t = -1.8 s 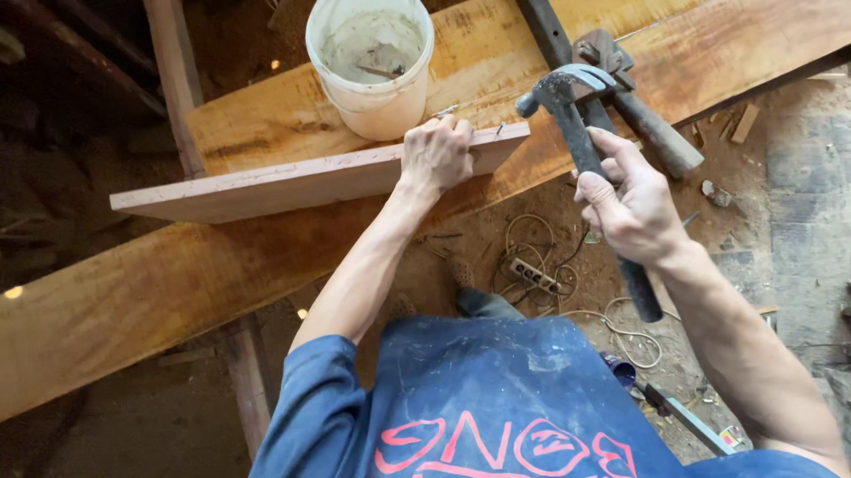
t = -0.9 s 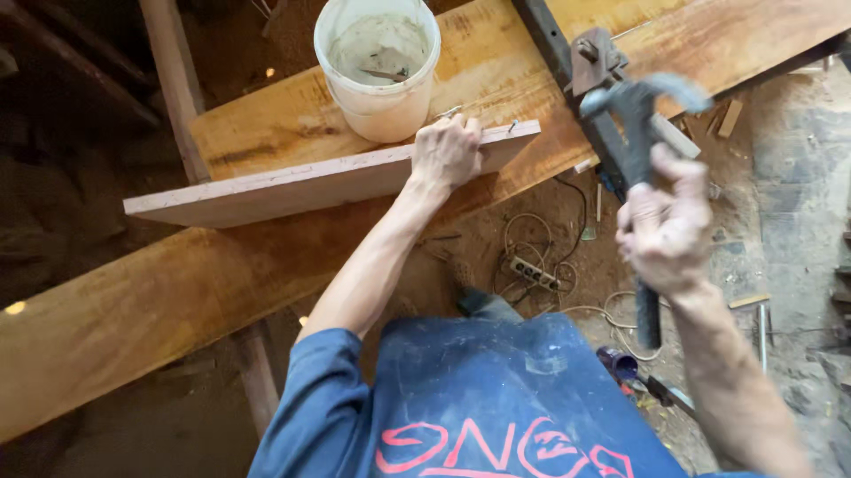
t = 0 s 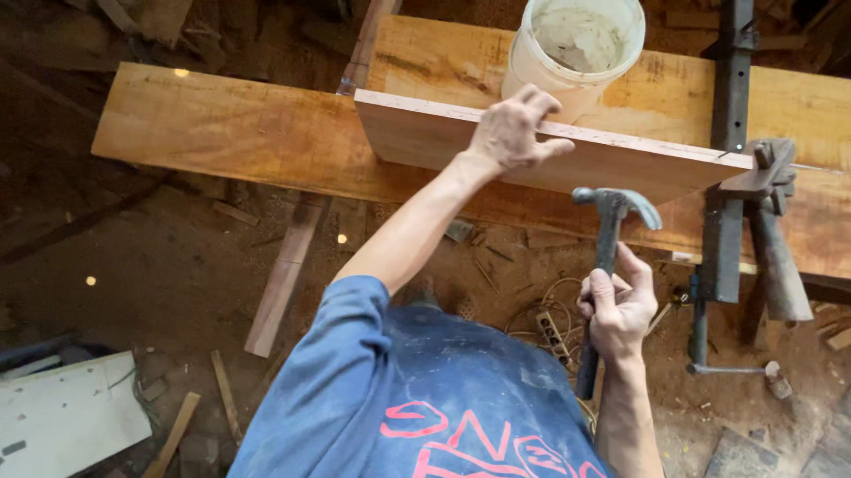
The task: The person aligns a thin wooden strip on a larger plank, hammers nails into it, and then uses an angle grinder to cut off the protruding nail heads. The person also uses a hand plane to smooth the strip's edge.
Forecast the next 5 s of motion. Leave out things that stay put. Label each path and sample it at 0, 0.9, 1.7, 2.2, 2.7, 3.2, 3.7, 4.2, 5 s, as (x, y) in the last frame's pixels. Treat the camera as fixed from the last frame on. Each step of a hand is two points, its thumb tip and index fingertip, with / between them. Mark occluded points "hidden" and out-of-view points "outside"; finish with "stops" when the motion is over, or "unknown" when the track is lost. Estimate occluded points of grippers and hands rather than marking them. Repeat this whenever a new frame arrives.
claw hammer: (605, 259) (529, 181) (522, 183) (534, 182) (532, 176) (515, 159) (502, 155) (537, 120) (512, 155)
small steel nail: hidden (478, 89) (486, 97) (491, 102) (489, 116) hidden hidden hidden hidden
left hand: (566, 140)/(549, 111) (475, 91)/(479, 83) (485, 96)/(494, 87) (487, 111)/(491, 105) (485, 116)/(489, 110) (485, 116)/(489, 108) (485, 116)/(488, 109) (483, 116)/(488, 111) (479, 137)/(487, 113)
right hand: (597, 273)/(619, 245) (523, 183)/(540, 156) (511, 192)/(535, 164) (517, 193)/(548, 163) (512, 189)/(546, 155) (501, 178)/(529, 144) (500, 172)/(523, 136) (510, 150)/(531, 118) (503, 176)/(526, 142)

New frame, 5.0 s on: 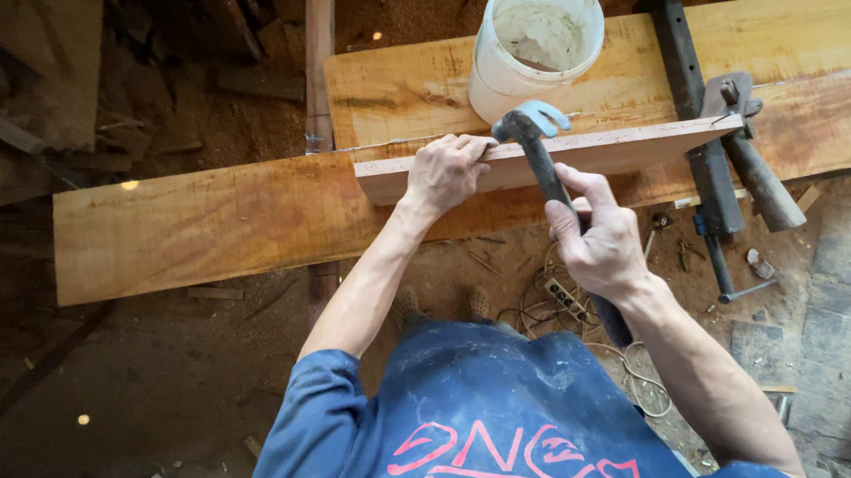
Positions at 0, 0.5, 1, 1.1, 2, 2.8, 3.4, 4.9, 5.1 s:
claw hammer: (552, 186) (543, 195) (574, 182) (603, 152) (590, 167) (764, 225) (748, 208) (766, 190) (761, 168)
short reddish wooden board: (548, 158) (546, 160) (536, 164) (533, 167) (537, 160) (533, 167) (532, 160) (563, 165) (569, 166)
left hand: (486, 167)/(490, 144) (483, 165)/(486, 153) (481, 165)/(483, 146) (477, 165)/(478, 142) (461, 161)/(463, 151) (456, 167)/(460, 155) (460, 164)/(462, 152) (633, 150)/(636, 134) (633, 153)/(643, 142)
right hand: (551, 208)/(560, 170) (552, 202)/(561, 169) (565, 198)/(575, 164) (598, 188)/(613, 151) (586, 188)/(597, 182) (702, 170)/(712, 136) (757, 152)/(703, 198) (848, 198)/outside outside

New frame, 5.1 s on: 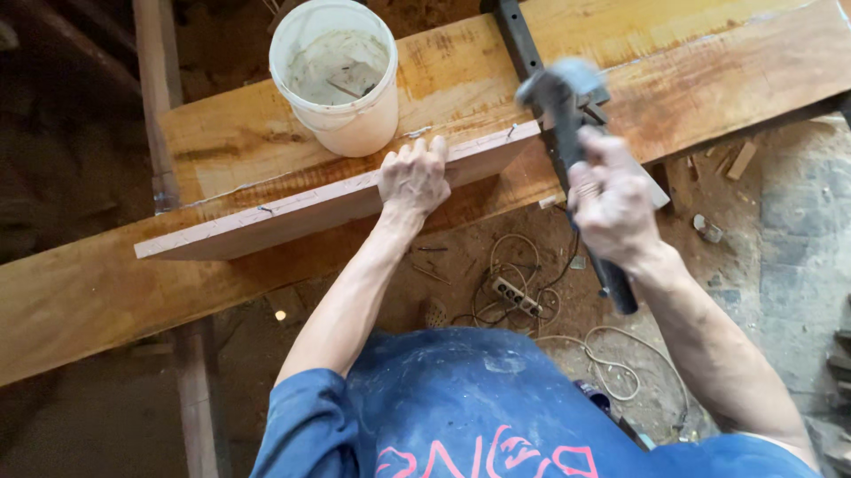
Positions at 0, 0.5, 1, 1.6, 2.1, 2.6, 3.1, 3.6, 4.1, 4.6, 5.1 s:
claw hammer: (574, 157) (579, 172) (564, 191) (567, 116) (598, 86) (495, 184) stops
short reddish wooden board: (339, 203) (335, 202) (343, 194) (314, 203) (309, 204) (346, 232) (377, 231) (405, 306) stops
left hand: (431, 169)/(433, 157) (431, 165)/(436, 154) (432, 191)/(426, 168) (412, 168)/(411, 169) (403, 164)/(400, 177) (412, 231)/(409, 236) (444, 265)/(450, 250) (507, 404)/(499, 398) (519, 422)/(515, 416) (510, 383)/(507, 379) (487, 368)/(484, 364)
right hand: (578, 168)/(586, 135) (585, 168)/(592, 150) (565, 194)/(579, 169) (587, 113)/(574, 106) (593, 89)/(589, 83) (540, 165)/(548, 154) (582, 404)/(589, 402) outside (507, 445)/(505, 442) (505, 381)/(511, 385) (505, 377)/(522, 391)

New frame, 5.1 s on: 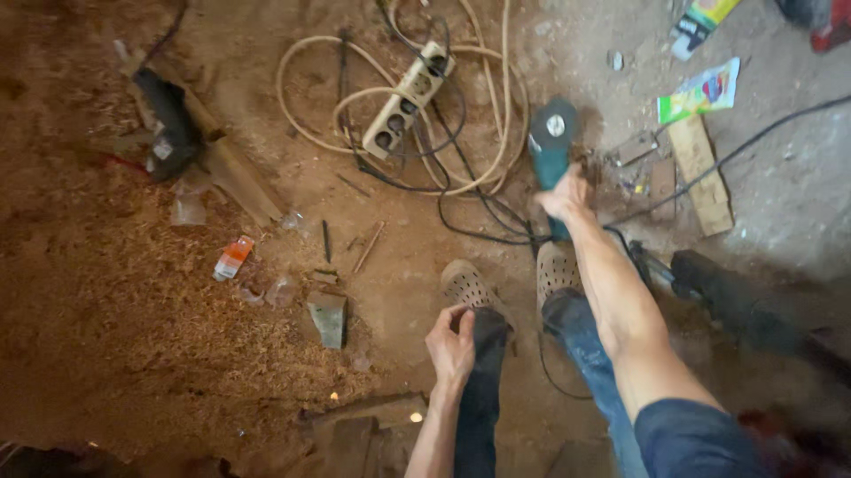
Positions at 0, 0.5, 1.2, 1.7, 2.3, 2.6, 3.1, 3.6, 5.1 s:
teal angle grinder: (551, 157) (534, 223) outside outside outside outside outside hidden outside
left hand: (469, 314)/(464, 307) (489, 346)/(482, 336) outside outside outside outside outside outside outside
right hand: (536, 198)/(580, 164) (532, 260)/(539, 229) outside outside outside outside outside outside outside

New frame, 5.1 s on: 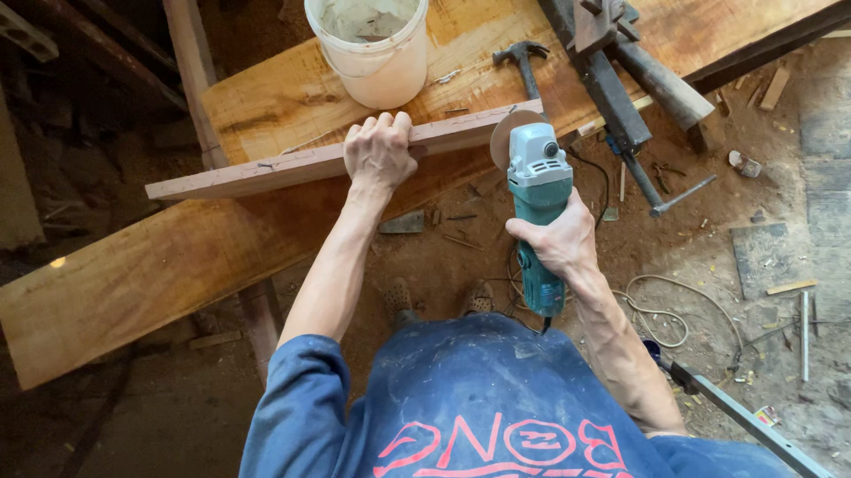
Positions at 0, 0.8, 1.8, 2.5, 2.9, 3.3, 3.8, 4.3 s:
teal angle grinder: (539, 206) (530, 204) (519, 198) (519, 197) (521, 200) (521, 200) (556, 197) (545, 188)
right hand: (512, 224)/(541, 189) (503, 224)/(531, 188) (494, 220)/(518, 181) (494, 222)/(517, 179) (497, 222)/(521, 182) (498, 220)/(521, 181) (525, 208)/(564, 183) (522, 203)/(563, 170)

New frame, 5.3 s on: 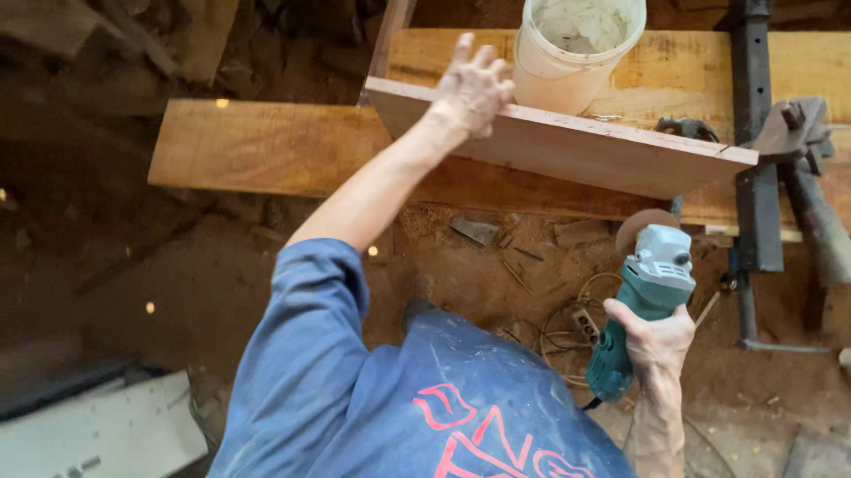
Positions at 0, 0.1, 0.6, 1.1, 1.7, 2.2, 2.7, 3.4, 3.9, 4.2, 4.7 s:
short reddish wooden board: (558, 146) (549, 140) (535, 141) (531, 132) (534, 134) (532, 130) (532, 128) (527, 135) (525, 132) (526, 131) (510, 132)
teal angle grinder: (642, 303) (617, 293) (479, 215) (456, 194) (449, 189) (449, 187) (450, 187) (448, 184) (449, 182) (453, 184) (484, 184)
left hand: (488, 125)/(498, 88) (450, 126)/(464, 79) (385, 109)/(381, 96) (377, 106)/(379, 97) (378, 105)/(378, 98) (375, 104)/(377, 96) (376, 107)/(378, 97) (387, 121)/(380, 100) (387, 123)/(379, 100) (388, 121)/(384, 100) (384, 120)/(385, 105)
right hand: (611, 299)/(641, 285) (586, 290)/(621, 275) (450, 221)/(493, 203) (426, 203)/(468, 181) (420, 197)/(462, 174) (418, 197)/(459, 168) (420, 196)/(458, 170) (417, 195)/(453, 169) (417, 194)/(455, 169) (424, 196)/(460, 171) (450, 188)/(496, 172)

